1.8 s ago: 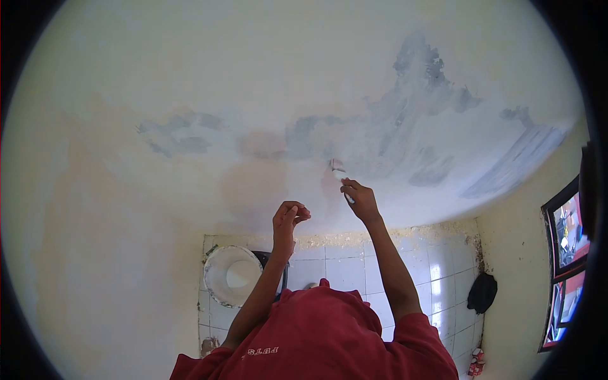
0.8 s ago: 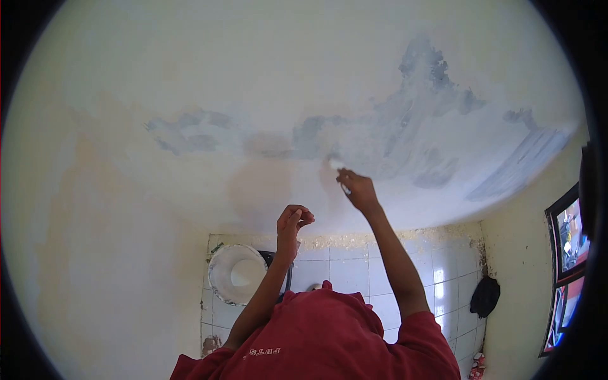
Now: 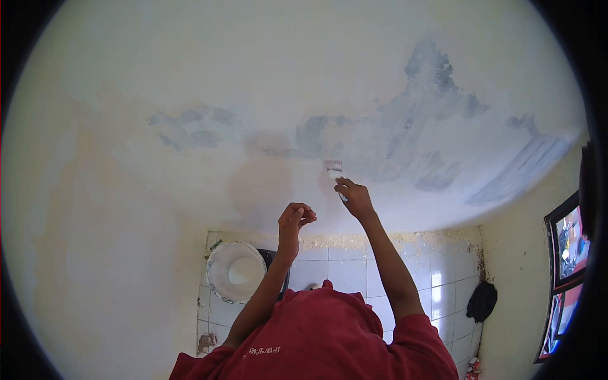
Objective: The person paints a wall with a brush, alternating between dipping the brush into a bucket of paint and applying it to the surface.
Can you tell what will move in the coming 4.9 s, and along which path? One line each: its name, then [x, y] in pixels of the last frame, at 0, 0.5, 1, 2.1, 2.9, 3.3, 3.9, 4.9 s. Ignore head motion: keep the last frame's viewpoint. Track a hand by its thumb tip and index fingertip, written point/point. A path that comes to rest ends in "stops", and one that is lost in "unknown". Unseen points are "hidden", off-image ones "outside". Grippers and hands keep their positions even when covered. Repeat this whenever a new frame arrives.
paintbrush with white and blue handle: [336, 176] [350, 137] [348, 125] [224, 266] [228, 279] [226, 280] [232, 283] [229, 273]
left hand: [301, 209]/[308, 209] [301, 209]/[307, 208] [285, 203]/[297, 199] [177, 254]/[183, 251] [205, 282]/[206, 282] stops
right hand: [343, 192]/[337, 186] [351, 164]/[349, 160] [351, 150]/[348, 145] [230, 267]/[229, 265] [228, 279]/[228, 277] [227, 281]/[227, 279] [234, 281]/[235, 282] [234, 275]/[235, 273]

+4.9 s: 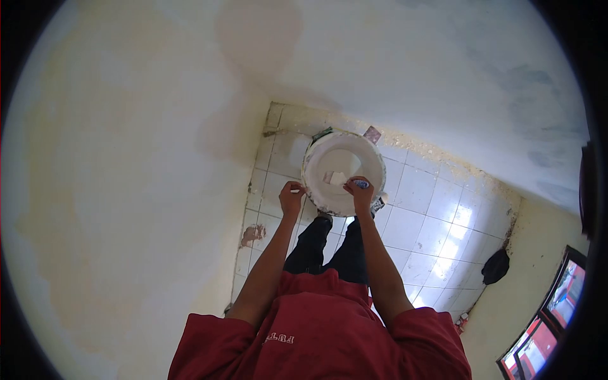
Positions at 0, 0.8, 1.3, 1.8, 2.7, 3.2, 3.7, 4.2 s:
paintbrush with white and blue handle: [341, 179] [503, 160] [538, 135] [558, 135] [573, 138] [570, 135] [541, 115] hidden
cigarette: [296, 191] [428, 129] [478, 131] [487, 153] [487, 167] [492, 167] [493, 164] [493, 161]
left hand: [304, 189]/[299, 186] [429, 126]/[428, 138] [480, 128]/[477, 137] [493, 133]/[491, 141] [492, 145]/[491, 152] [497, 145]/[496, 153] [499, 143]/[496, 149] [498, 139]/[496, 147]
right hand: [348, 182]/[350, 180] [500, 176]/[504, 172] [534, 152]/[537, 146] [547, 156]/[552, 153] [563, 156]/[567, 152] [559, 157]/[564, 155] [533, 137]/[534, 136] [569, 146]/[573, 146]

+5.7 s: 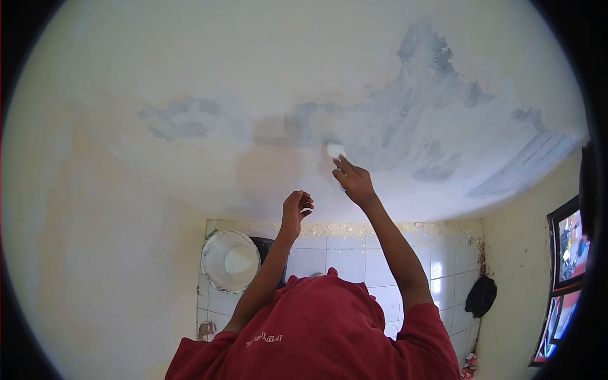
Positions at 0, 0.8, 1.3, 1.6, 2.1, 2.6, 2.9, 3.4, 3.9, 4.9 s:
paintbrush with white and blue handle: [337, 154] [348, 153] [350, 158] [344, 174] [336, 126] [329, 161] [344, 121] [351, 174] [365, 147] [369, 151]
cigarette: [306, 210] [312, 211] [313, 213] [316, 214] [311, 215] [313, 215] [313, 214] [315, 212] [318, 212] [323, 212]
right hand: [339, 178]/[339, 175] [349, 176]/[346, 172] [351, 181]/[348, 177] [346, 194]/[342, 190] [340, 158]/[338, 155] [332, 182]/[329, 178] [346, 152]/[344, 149] [352, 192]/[349, 187] [365, 174]/[364, 170] [371, 177]/[368, 173]

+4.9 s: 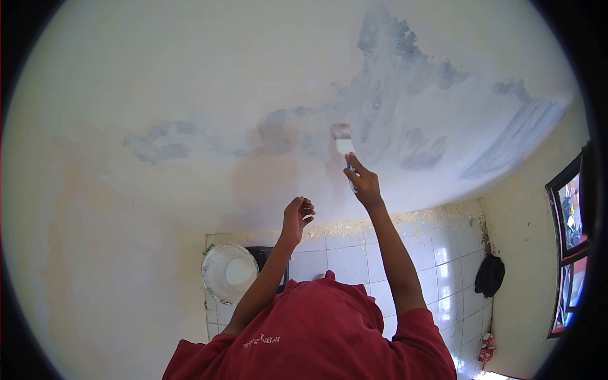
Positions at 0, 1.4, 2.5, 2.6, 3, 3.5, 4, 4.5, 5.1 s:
paintbrush with white and blue handle: [346, 149] [313, 139] [297, 155] [295, 153] [289, 123] [330, 105] [418, 70] [379, 119] [263, 213]
cigarette: [308, 216] [302, 221] [299, 219] [297, 218] [289, 220] [286, 219] [298, 225] [296, 226] hidden
left hand: [301, 198]/[307, 203] [294, 203]/[300, 207] [290, 200]/[297, 205] [289, 200]/[296, 205] [280, 202]/[288, 207] [276, 201]/[282, 207] [289, 207]/[294, 212] [290, 209]/[294, 212] [259, 232]/[262, 232]
right hand: [351, 175]/[347, 171] [320, 169]/[316, 165] [309, 173]/[299, 168] [309, 170]/[298, 165] [298, 153]/[293, 150] [340, 131]/[335, 127] [430, 96]/[434, 92] [395, 141]/[402, 138] [279, 215]/[281, 213]

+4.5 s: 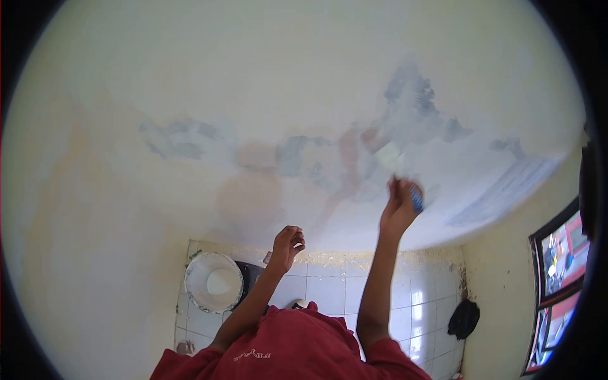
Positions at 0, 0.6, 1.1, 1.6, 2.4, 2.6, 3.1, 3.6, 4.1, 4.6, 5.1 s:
paintbrush with white and blue handle: [392, 161] [265, 228] [219, 251] [214, 264] [216, 254] [216, 251] [208, 255] [199, 245] [183, 251] [176, 251] [170, 250]
white paint bucket: [214, 282] [214, 282] [214, 282] [214, 282] [214, 282] [214, 282] [207, 281] [175, 284] [155, 315] [159, 311] [169, 304]
left hand: [295, 229]/[297, 232] [260, 246]/[262, 246] [183, 268]/[186, 272] [166, 281]/[167, 282] [198, 253]/[191, 245] [198, 256]/[190, 247] [192, 260]/[187, 258] [161, 275]/[164, 282] [136, 300]/[142, 308] [139, 302]/[147, 310] [152, 301]/[159, 307]
right hand: [403, 182]/[409, 181] [281, 233]/[283, 231] [233, 251]/[234, 252] [224, 264]/[226, 264] [224, 248]/[226, 247] [223, 246]/[224, 244] [217, 248]/[218, 245] [208, 241]/[210, 237] [193, 244]/[194, 240] [186, 244]/[187, 239] [178, 241]/[180, 237]

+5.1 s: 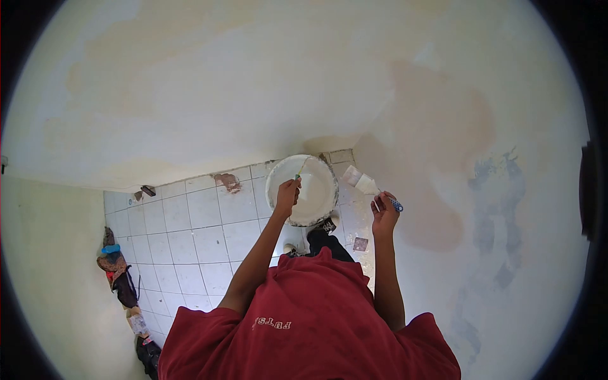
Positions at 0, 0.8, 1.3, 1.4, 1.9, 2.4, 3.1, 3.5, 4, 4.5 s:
paintbrush with white and blue handle: [369, 186] [353, 173] [311, 182] [307, 178] [308, 168] [313, 173] [311, 182] [312, 175] [310, 178] [310, 180]
white paint bucket: [302, 190] [310, 180] stops
left hand: [301, 178]/[300, 188] [288, 173]/[290, 178] [275, 179]/[272, 180] [274, 176]/[274, 180] [272, 176]/[274, 183] stops
right hand: [383, 195]/[385, 192] [368, 176]/[369, 174] [314, 183]/[314, 181] [309, 182]/[310, 180] [308, 172]/[308, 169] [311, 176]/[312, 173] [309, 183]/[309, 181] [310, 178]/[310, 176] [309, 181]/[308, 177] [308, 182]/[308, 181]

